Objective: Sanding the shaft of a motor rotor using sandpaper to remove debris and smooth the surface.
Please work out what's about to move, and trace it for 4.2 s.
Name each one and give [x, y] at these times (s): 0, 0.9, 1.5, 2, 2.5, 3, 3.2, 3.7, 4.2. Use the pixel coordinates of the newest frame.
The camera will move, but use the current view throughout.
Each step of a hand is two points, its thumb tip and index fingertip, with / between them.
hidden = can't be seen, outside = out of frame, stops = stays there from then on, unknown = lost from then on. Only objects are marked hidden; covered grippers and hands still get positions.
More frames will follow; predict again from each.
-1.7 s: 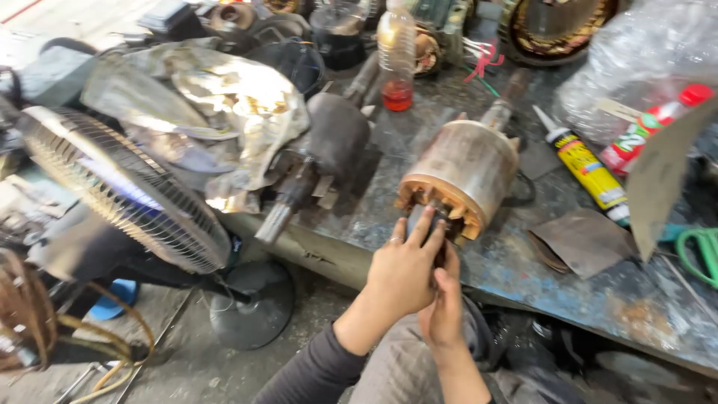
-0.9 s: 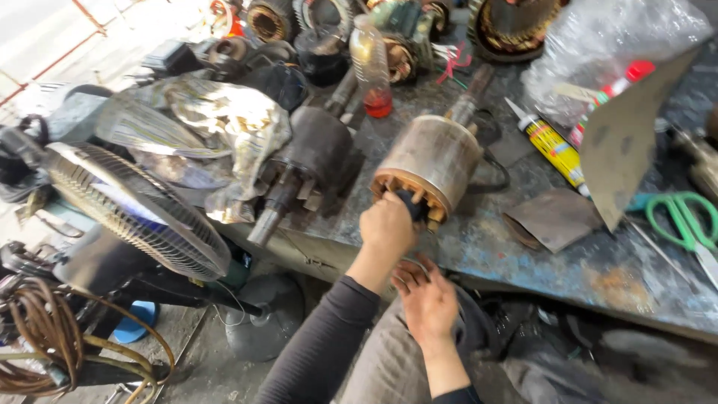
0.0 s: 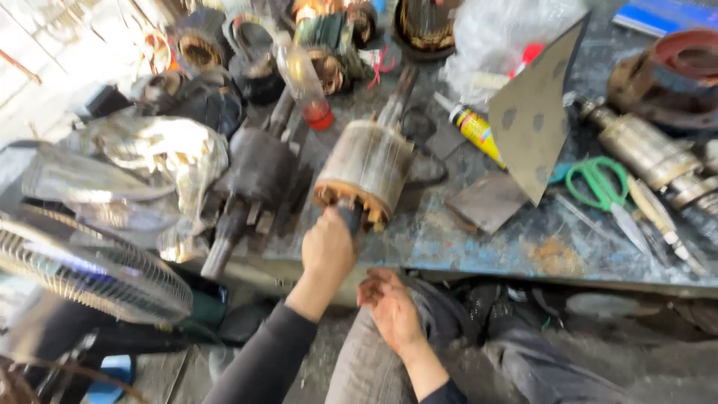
left hand: [347, 241]/[332, 218] [358, 234]/[336, 212] [347, 248]/[328, 226] [342, 252]/[326, 230] [345, 251]/[326, 229] [344, 251]/[328, 235] [352, 234]/[338, 224] [353, 230]/[343, 217] [354, 238]/[337, 221]
right hand: [384, 285]/[369, 274] [378, 278]/[364, 273] [381, 278]/[365, 272] [383, 281]/[366, 275] [381, 279]/[364, 274] [375, 281]/[362, 275] [376, 283]/[360, 272] [369, 284]/[356, 277] [372, 278]/[357, 273]

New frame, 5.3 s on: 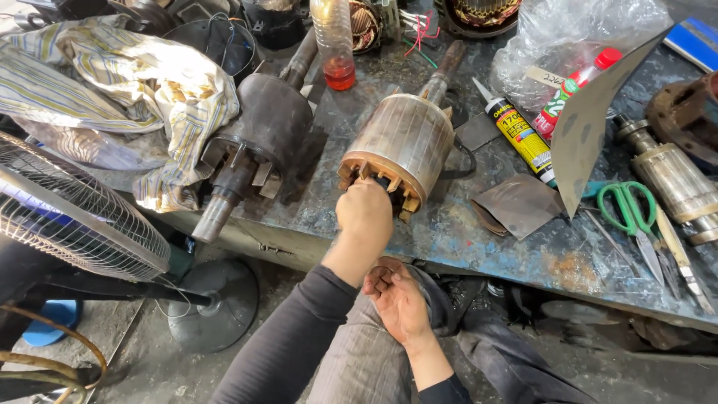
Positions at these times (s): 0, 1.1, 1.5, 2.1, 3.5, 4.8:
dark grey sandpaper piece: [379, 189] [375, 200] [366, 219] [362, 230] [374, 201] [369, 217]
left hand: [377, 215]/[357, 176] [370, 224]/[355, 201] [362, 232]/[343, 216] [366, 261]/[342, 233] [377, 226]/[358, 207] [380, 237]/[353, 222]

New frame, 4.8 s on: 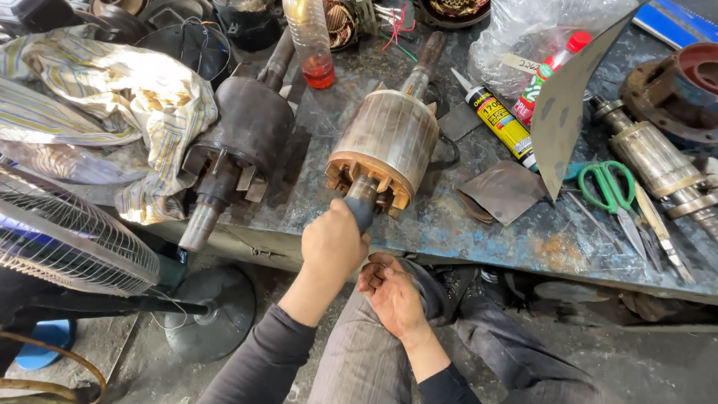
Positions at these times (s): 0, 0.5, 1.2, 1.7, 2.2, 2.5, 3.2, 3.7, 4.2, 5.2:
dark grey sandpaper piece: [356, 214] [364, 206] [361, 205] [371, 192] [345, 221] [366, 201] [325, 236] [345, 226] [370, 201] [368, 207]
left hand: [368, 234]/[340, 221] [373, 231]/[346, 214] [372, 227]/[342, 212] [371, 207]/[352, 199] [369, 212]/[361, 225] [378, 225]/[351, 206] [328, 215]/[365, 219] [375, 217]/[335, 206] [374, 215]/[351, 202] [387, 217]/[355, 199]
right hand: [385, 269]/[371, 262] [386, 272]/[372, 259] [379, 269]/[365, 256] [374, 267]/[360, 257] [381, 269]/[368, 257] [377, 270]/[364, 256] [384, 269]/[371, 256] [385, 274]/[372, 260] [395, 271]/[381, 258] [400, 269]/[385, 256]

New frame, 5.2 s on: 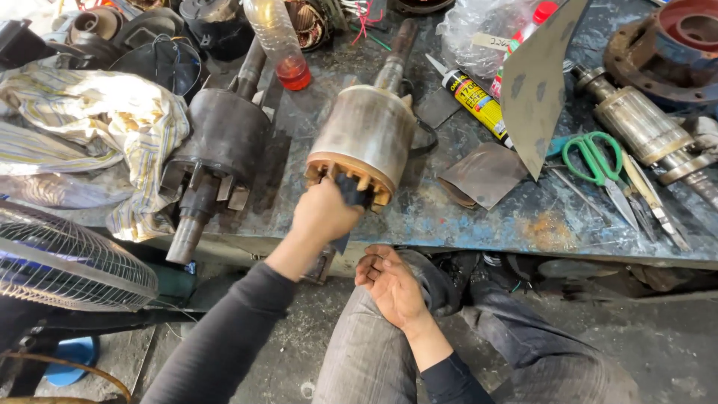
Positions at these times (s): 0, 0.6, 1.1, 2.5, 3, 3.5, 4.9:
dark grey sandpaper piece: [348, 202] [321, 230] [285, 314] [322, 235] [340, 208] [343, 206] [342, 213]
left hand: [367, 211]/[335, 195] [322, 212]/[354, 215] [284, 298]/[297, 300] [336, 221]/[281, 182] [341, 215]/[314, 180] [363, 220]/[323, 194] [347, 271]/[323, 267]
right hand: [385, 262]/[369, 250] [390, 258]/[373, 251] [352, 261]/[337, 233] [338, 253]/[354, 214] [343, 244]/[365, 207] [346, 191]/[351, 190] [323, 200]/[325, 204]

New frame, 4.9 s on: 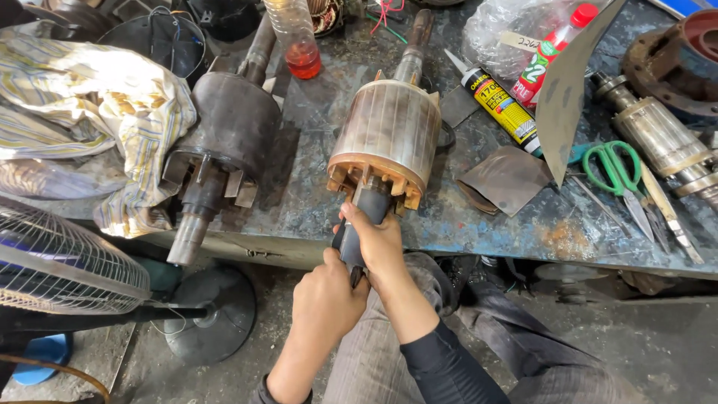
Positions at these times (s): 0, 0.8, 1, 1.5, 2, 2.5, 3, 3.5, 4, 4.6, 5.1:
motor rotor with copper-coloured finned end: [385, 139] [382, 139] [382, 141] [381, 141] [381, 144] [370, 142] [387, 152] [388, 147] [385, 139] [405, 140] [389, 139]
dark grey sandpaper piece: [363, 220] [361, 214] [360, 221] [358, 220] [357, 231] [348, 215] [365, 239] [448, 303] [504, 337] [491, 303] [445, 231]
left hand: [363, 280]/[338, 275] [361, 278]/[338, 277] [362, 279]/[340, 278] [362, 277]/[338, 277] [362, 281]/[334, 279] [348, 278]/[329, 275] [366, 285]/[347, 276] [370, 266]/[351, 240] [383, 199]/[381, 208] [423, 222]/[410, 217] [407, 218]/[396, 218]
right hand: [344, 206]/[344, 209] [336, 187]/[342, 200] [319, 191]/[339, 206] [341, 199]/[342, 206] [337, 212]/[338, 217] [320, 189]/[341, 200] [329, 215]/[351, 223] [450, 295]/[441, 268] [542, 338]/[489, 310] [470, 329]/[493, 266] [429, 252]/[424, 206]

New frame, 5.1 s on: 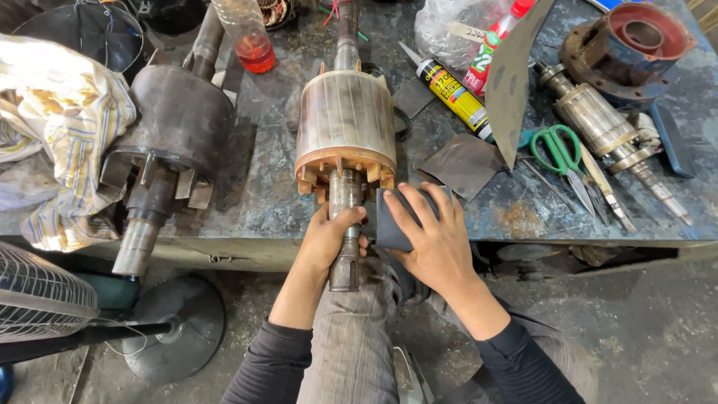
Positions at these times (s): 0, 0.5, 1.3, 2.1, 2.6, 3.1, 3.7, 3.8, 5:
dark grey sandpaper piece: [406, 219] [402, 211] [404, 227] [425, 220] [428, 223] [428, 224] [429, 230] [419, 227] [429, 222]
left hand: [368, 209]/[358, 210] [376, 174]/[345, 184] [375, 184]/[324, 181] [376, 188]/[344, 183] stops
right hand: [393, 241]/[384, 195] [396, 246]/[384, 188] [378, 186]/[403, 177] [384, 183]/[394, 192] [385, 182]/[398, 195] [386, 183]/[396, 197] [387, 189]/[401, 197] [381, 190]/[401, 196] [392, 182]/[407, 194]

